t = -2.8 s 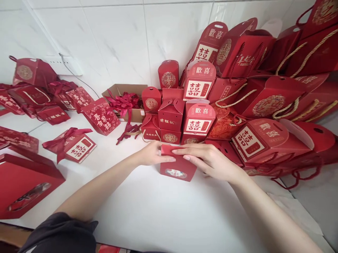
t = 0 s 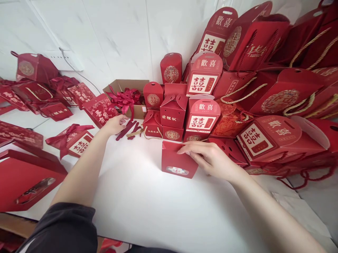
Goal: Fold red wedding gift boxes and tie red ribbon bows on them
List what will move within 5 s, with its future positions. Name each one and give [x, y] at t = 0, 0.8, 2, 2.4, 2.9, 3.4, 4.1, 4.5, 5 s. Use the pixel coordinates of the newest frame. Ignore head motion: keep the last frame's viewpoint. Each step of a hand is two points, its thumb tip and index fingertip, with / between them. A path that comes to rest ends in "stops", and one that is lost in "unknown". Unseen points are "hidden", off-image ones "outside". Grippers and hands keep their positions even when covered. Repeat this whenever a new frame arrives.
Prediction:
dark red handle strap: hidden [128, 123] [127, 124] [122, 105] [196, 133] [207, 149] [210, 147] [216, 161] [209, 167]
left hand: [129, 128]/[130, 122] [130, 130]/[128, 127] [123, 120]/[125, 119] [121, 107]/[122, 105] [180, 148]/[181, 148] [177, 152]/[182, 139] [177, 152]/[193, 141] [169, 162]/[190, 145] [177, 151]/[184, 148]
right hand: [190, 152]/[179, 156] [190, 152]/[180, 156] [189, 152]/[179, 156] [188, 152]/[179, 154] [186, 154]/[178, 144] [189, 158]/[189, 157] [190, 163]/[188, 162] [191, 154]/[189, 156] [193, 151]/[188, 152]

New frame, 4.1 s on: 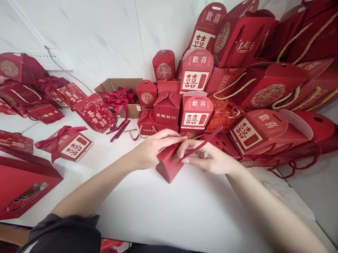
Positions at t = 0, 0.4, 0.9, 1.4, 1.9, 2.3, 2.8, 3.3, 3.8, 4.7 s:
red gift box with oval window: [171, 163] [171, 163] [173, 161] [175, 162] [174, 167] [174, 170] [174, 171] [175, 171] [175, 171] [176, 166]
dark red handle strap: [202, 143] [209, 156] [202, 163] [198, 157] [177, 144] [170, 150] [178, 147] [177, 147] [176, 149] [180, 142]
left hand: [172, 149]/[187, 138] [163, 160]/[184, 142] [171, 149]/[179, 145] [173, 151]/[180, 147] [173, 155]/[174, 152] [173, 155]/[173, 157] [174, 159]/[175, 156] [173, 158]/[175, 155] [174, 158]/[170, 152] [176, 149]/[175, 141]
right hand: [184, 160]/[182, 159] [184, 151]/[183, 153] [187, 148]/[182, 149] [184, 148]/[185, 146] [189, 154]/[178, 154] [181, 167]/[168, 165] [186, 143]/[181, 145] [182, 146]/[178, 150] [183, 147]/[178, 151] [181, 146]/[181, 150]

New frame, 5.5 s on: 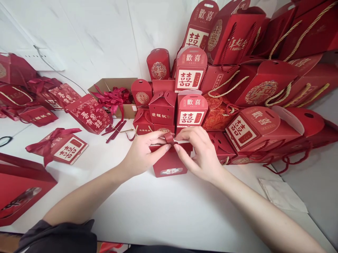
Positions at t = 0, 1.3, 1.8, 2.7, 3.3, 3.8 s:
left hand: [170, 147]/[173, 138] [169, 149]/[173, 147] [169, 149]/[173, 148] [172, 151]/[170, 148] [167, 152]/[171, 147] [169, 150]/[169, 152]
right hand: [177, 147]/[175, 142] [176, 151]/[173, 144] [179, 151]/[174, 143] [178, 149]/[175, 139] [181, 151]/[176, 145] [177, 149]/[177, 150]

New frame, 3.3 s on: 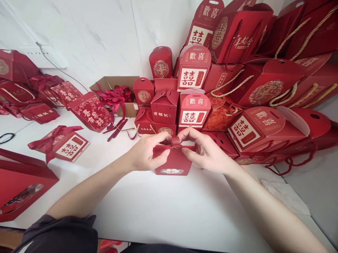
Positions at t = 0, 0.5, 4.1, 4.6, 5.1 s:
red gift box with oval window: [174, 162] [173, 162] [204, 158] [205, 157] hidden
red gift box with candy window: [21, 186] [21, 186] [21, 186] [101, 180] [134, 175]
left hand: [168, 152]/[173, 146] [171, 149]/[171, 151] [106, 144]/[114, 146] [100, 161]/[105, 151] unknown
right hand: [183, 151]/[179, 144] [179, 149]/[179, 149] [188, 150]/[185, 153] [190, 149]/[187, 152] [185, 156]/[178, 152]

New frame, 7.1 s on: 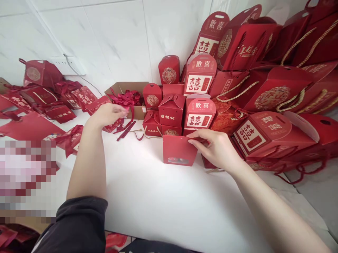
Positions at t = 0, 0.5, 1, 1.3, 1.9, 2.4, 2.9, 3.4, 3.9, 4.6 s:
red gift box with candy window: [180, 150] [179, 150] [179, 150] [179, 151] [179, 150] [179, 150] [179, 150] [179, 150] [182, 140] [182, 133]
gold handle strap: [135, 131] [135, 131] [135, 131] [135, 131] [135, 131] [135, 131] [140, 127] [140, 126] [135, 118] [185, 148]
left hand: [128, 116]/[128, 114] [123, 132]/[118, 132] [125, 131]/[121, 132] [123, 128]/[119, 125] [126, 120]/[125, 117] [131, 128]/[137, 127] [141, 129]/[141, 126] [143, 130]/[143, 129] [141, 111]/[142, 109] [176, 150]/[181, 154]
right hand: [193, 140]/[189, 139] [192, 140]/[189, 139] [192, 140]/[189, 139] [191, 140]/[189, 139] [191, 140]/[189, 139] [191, 140]/[188, 139] [192, 140]/[188, 139] [192, 140]/[188, 138] [196, 133]/[191, 127] [187, 153]/[184, 148]

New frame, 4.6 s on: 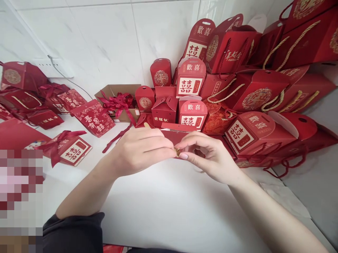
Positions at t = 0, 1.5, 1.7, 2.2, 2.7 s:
gold handle strap: [178, 151] [190, 143] [187, 140] stops
left hand: [170, 153]/[175, 157] [185, 152]/[196, 139] [183, 149]/[191, 136] [181, 146]/[188, 140] [180, 144]/[186, 143]
right hand: [181, 156]/[178, 151] [194, 147]/[194, 148] [193, 146]/[191, 145] [190, 148]/[188, 144] [190, 146]/[186, 145]

